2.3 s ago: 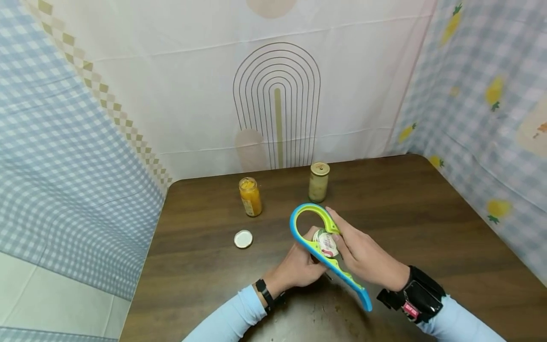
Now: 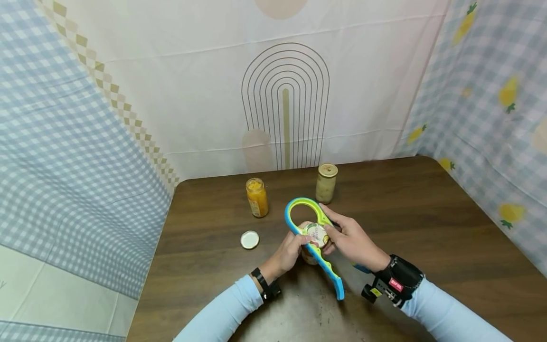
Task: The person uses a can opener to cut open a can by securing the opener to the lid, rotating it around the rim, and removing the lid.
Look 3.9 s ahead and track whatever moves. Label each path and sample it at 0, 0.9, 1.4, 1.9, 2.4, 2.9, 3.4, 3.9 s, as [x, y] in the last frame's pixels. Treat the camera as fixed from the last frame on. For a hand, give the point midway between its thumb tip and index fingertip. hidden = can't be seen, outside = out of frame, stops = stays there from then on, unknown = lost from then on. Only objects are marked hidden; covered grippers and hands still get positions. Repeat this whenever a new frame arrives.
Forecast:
glass jar of yellow fruit: [309, 255] [309, 255] [315, 254] [319, 256] [325, 255] [321, 258] stops
white printed jar lid: [317, 236] [321, 233] [323, 239] [324, 239] [329, 238] [324, 242] stops
left hand: [318, 233] [319, 230] [332, 248] [337, 245] [339, 241] [339, 248] [337, 250] [337, 253]
right hand: [323, 214] [329, 214] [326, 216] [326, 218] [339, 246] stops

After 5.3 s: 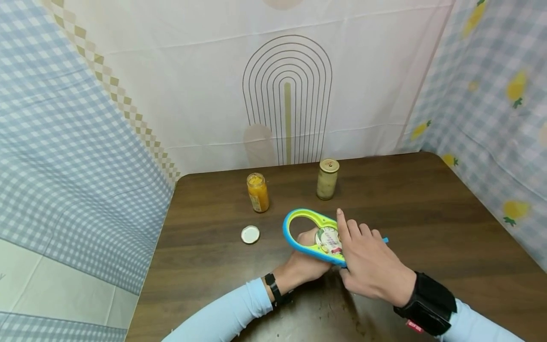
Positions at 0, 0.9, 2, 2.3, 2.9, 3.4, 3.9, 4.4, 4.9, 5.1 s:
blue and green jar opener: [321, 238] [319, 237] [320, 249] [325, 244] [334, 228] [354, 226] [365, 231] [369, 238] [367, 242] [367, 244]
glass jar of yellow fruit: [325, 256] [322, 254] [323, 261] [323, 255] [320, 248] [314, 235] [311, 225] [307, 212] [302, 200] [298, 193]
white printed jar lid: [329, 240] [327, 239] [328, 247] [333, 241] [343, 229] [361, 228] [372, 234] [375, 241] [373, 246] [373, 248]
left hand: [342, 241] [341, 242] [342, 252] [343, 251] [337, 250] [330, 234] [323, 223] [316, 207] [311, 192] [305, 186]
right hand: [340, 236] [343, 242] [337, 243] [344, 236] [351, 229] [370, 229] [380, 236] [383, 243] [382, 249] [382, 252]

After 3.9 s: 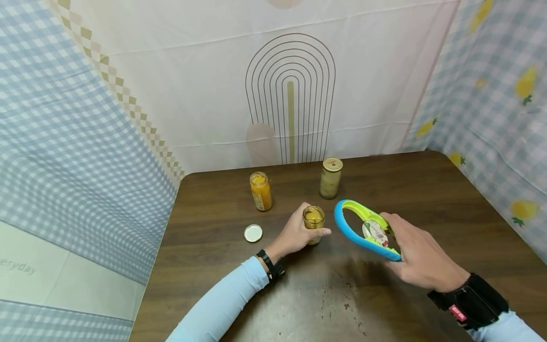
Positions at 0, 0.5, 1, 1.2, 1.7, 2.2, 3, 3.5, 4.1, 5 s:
blue and green jar opener: [368, 231] [372, 238] [370, 242] [369, 244] [367, 244] [366, 246] [356, 243] [347, 244] [336, 246] [342, 227]
glass jar of yellow fruit: [314, 224] [309, 211] [305, 199] [300, 193] stops
white printed jar lid: [375, 234] [378, 241] [376, 246] [376, 248] [373, 249] [372, 250] [364, 246] [355, 247] [345, 250] [341, 230]
left hand: [325, 222] [319, 206] [313, 191] [308, 185] [305, 183] [298, 187] [312, 249] [321, 251] [341, 248] [342, 231]
right hand: [383, 236] [387, 244] [385, 250] [385, 252] [383, 253] [381, 254] [375, 249] [365, 250] [344, 251] [354, 229]

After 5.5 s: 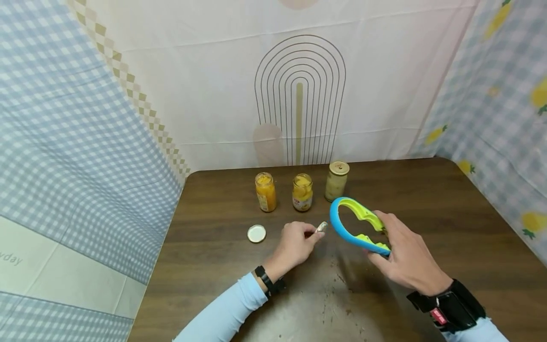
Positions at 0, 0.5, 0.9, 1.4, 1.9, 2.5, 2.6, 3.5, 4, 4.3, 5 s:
blue and green jar opener: [361, 226] [370, 230] [371, 232] [375, 231] [389, 229] [393, 228] [394, 229] [388, 228] [386, 230] [387, 224] [356, 215]
white printed jar lid: [322, 227] [307, 235] [303, 237] [304, 237] [303, 238] stops
glass jar of pale fruit: [336, 183] [336, 183] [336, 183] [336, 183] [336, 183] [336, 183] [337, 184] [337, 183] [346, 194] [351, 204] [354, 228]
gold jar lid: [339, 168] [339, 168] [339, 168] [339, 168] [339, 168] [339, 168] [340, 168] [340, 169] [347, 181] [356, 191] [364, 216]
left hand: [325, 237] [305, 242] [299, 247] [307, 245] [331, 216] [337, 188] [338, 186] [340, 183] [348, 193] [355, 203] [361, 225]
right hand: [371, 231] [381, 235] [382, 238] [386, 238] [395, 232] [399, 231] [400, 232] [394, 233] [393, 233] [394, 228] [371, 215]

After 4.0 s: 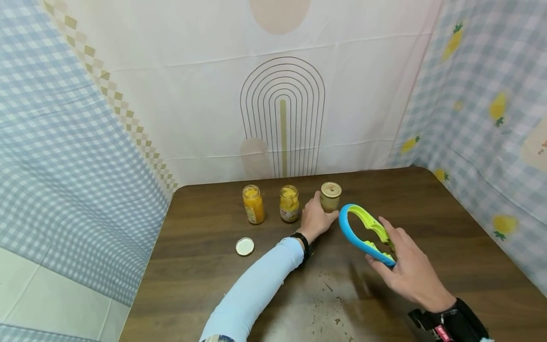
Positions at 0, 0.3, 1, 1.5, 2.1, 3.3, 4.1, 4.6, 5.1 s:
blue and green jar opener: [368, 234] [368, 228] [339, 221] [342, 224] [341, 232] [332, 231] [330, 237] [333, 255] [334, 256]
glass jar of pale fruit: [330, 201] [335, 210] [338, 233] [340, 241] [339, 245] [333, 247] [332, 253] [335, 261] [334, 260]
gold jar lid: [331, 189] [339, 198] [346, 221] [349, 227] [348, 234] [339, 233] [338, 239] [342, 249] [341, 249]
left hand: [333, 201] [340, 210] [345, 231] [349, 239] [347, 245] [347, 244] [350, 252] [354, 259] [353, 252]
right hand: [374, 237] [375, 232] [353, 220] [351, 221] [347, 222] [350, 229] [351, 236] [352, 241] [347, 240]

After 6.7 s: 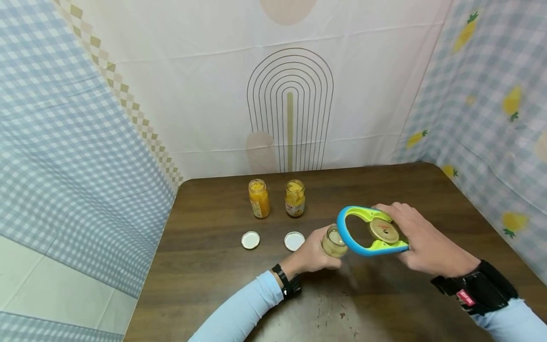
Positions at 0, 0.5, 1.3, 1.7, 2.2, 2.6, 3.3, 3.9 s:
blue and green jar opener: [374, 231] [389, 239] [397, 260] [392, 262] [382, 263] [377, 264] [375, 262] [371, 263]
glass jar of pale fruit: [334, 242] [333, 234] [332, 219] [334, 209] [337, 196] [339, 195] [337, 200] [337, 200]
gold jar lid: [384, 231] [399, 242] [409, 262] [403, 264] [392, 265] [387, 265] [385, 264] [381, 265]
left hand: [346, 252] [347, 239] [343, 221] [342, 213] [345, 202] [344, 196] [334, 220] [318, 253]
right hand: [386, 228] [404, 239] [413, 259] [410, 260] [399, 261] [394, 261] [392, 262] [386, 263]

